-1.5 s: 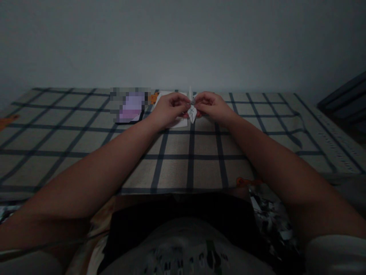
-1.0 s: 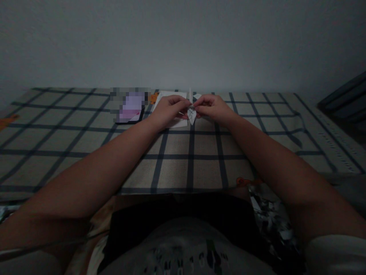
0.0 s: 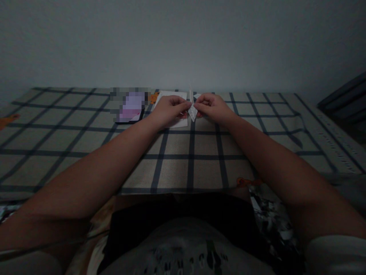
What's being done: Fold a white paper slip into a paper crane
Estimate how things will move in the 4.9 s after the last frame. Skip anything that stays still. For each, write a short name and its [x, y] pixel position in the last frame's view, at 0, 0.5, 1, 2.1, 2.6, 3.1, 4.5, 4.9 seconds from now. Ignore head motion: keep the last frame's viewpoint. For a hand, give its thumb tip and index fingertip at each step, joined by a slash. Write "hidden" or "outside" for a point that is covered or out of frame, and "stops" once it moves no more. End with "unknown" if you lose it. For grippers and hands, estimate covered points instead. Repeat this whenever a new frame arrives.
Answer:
white folded paper crane: [193, 110] [193, 110] [192, 111] [192, 111] [191, 109] [190, 106] [194, 103] [194, 102]

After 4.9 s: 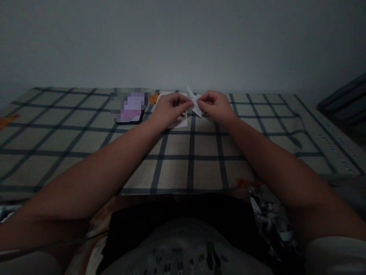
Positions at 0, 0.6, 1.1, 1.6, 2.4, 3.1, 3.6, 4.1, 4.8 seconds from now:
white folded paper crane: [194, 103] [193, 103] [192, 104] [193, 106] [192, 110] stops
right hand: [194, 102]/[198, 104] [192, 104]/[195, 106] [192, 104]/[195, 105] [192, 105]/[194, 102] [191, 104]/[193, 101] [190, 106]/[193, 101] stops

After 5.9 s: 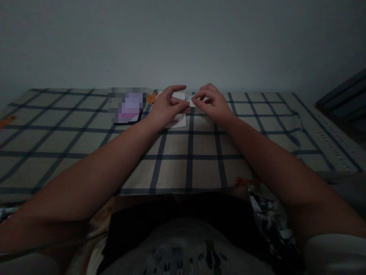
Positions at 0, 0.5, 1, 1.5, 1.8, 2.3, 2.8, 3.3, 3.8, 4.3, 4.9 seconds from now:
left hand: [191, 104]/[185, 89] [189, 105]/[189, 96] [191, 104]/[187, 101] [191, 105]/[188, 104] [193, 104]/[190, 107] [195, 109]/[192, 109] [194, 106]/[190, 107] [195, 107]/[193, 106] [195, 105]/[190, 108] [192, 103]/[189, 104] [192, 100]/[187, 107]
right hand: [191, 103]/[192, 99] [191, 109]/[189, 95] [192, 102]/[193, 89] [193, 100]/[193, 96] [193, 101]/[196, 101] [194, 106]/[192, 101] [194, 105]/[195, 103] [194, 104]/[193, 103] stops

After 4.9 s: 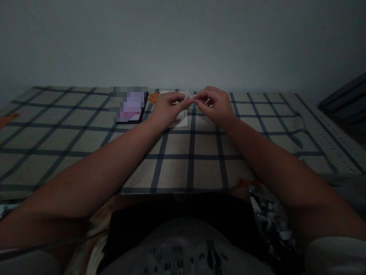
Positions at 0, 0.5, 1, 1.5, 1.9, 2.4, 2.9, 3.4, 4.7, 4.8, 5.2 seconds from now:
white folded paper crane: [189, 98] [187, 100] [190, 102] [193, 100] [193, 102] [197, 96] [193, 98] [193, 100] [192, 106] stops
left hand: [194, 100]/[189, 107] [193, 101]/[188, 105] [197, 104]/[189, 109] [194, 102]/[190, 99] [192, 101]/[189, 102] [182, 88]/[182, 91] [192, 99]/[187, 97] [194, 103]/[191, 96] [191, 101]/[191, 100] [192, 101]/[191, 100] [189, 100]/[189, 90]
right hand: [193, 102]/[193, 102] [192, 102]/[191, 104] [192, 103]/[193, 102] [192, 103]/[195, 100] [192, 104]/[195, 103] [199, 95]/[201, 96] [196, 98]/[199, 98] [193, 101]/[196, 100] [192, 103]/[196, 105] stops

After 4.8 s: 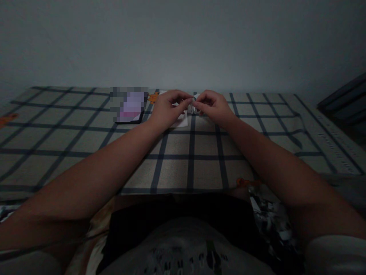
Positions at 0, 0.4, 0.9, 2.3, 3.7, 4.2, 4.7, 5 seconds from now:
white folded paper crane: [192, 107] [191, 106] [191, 105] [194, 100] [194, 98] [194, 102] [194, 108] [194, 108]
left hand: [192, 102]/[191, 101] [189, 101]/[189, 90] [185, 100]/[183, 86] [188, 98]/[185, 88] [189, 99]/[188, 92] [189, 100]/[191, 93] [194, 103]/[191, 104] [195, 105]/[191, 104]
right hand: [191, 104]/[197, 105] [191, 103]/[197, 104] [194, 100]/[199, 101] [199, 96]/[200, 89] [198, 96]/[199, 89] [197, 99]/[198, 92] [193, 104]/[194, 95] [192, 105]/[193, 96]

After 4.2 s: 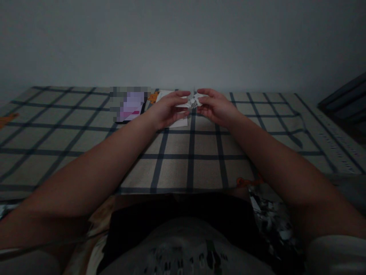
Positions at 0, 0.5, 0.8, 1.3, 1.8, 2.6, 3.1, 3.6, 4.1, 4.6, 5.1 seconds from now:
white folded paper crane: [194, 102] [194, 107] [194, 108] [193, 103] [195, 103] [193, 94] [194, 93] [217, 87] [214, 97] stops
white printed paper slip: [179, 122] [179, 122] [179, 122] [179, 122] [179, 122] [179, 122] [179, 122] [179, 122] [179, 122] [179, 122] [175, 104]
left hand: [189, 99]/[190, 93] [193, 103]/[191, 104] [194, 104]/[191, 103] [192, 96]/[189, 100] [193, 101]/[191, 102] [182, 94]/[183, 85] [181, 95]/[181, 86] [181, 97]/[181, 89] [179, 94]/[176, 86] [170, 88]/[162, 76] [172, 90]/[168, 82]
right hand: [196, 98]/[198, 91] [193, 104]/[193, 95] [191, 105]/[193, 95] [191, 101]/[193, 90] [194, 101]/[195, 90] [203, 89]/[203, 87] [206, 88]/[206, 85] [227, 91]/[227, 84] [230, 84]/[230, 78] [183, 123]/[174, 112] [188, 112]/[186, 113]

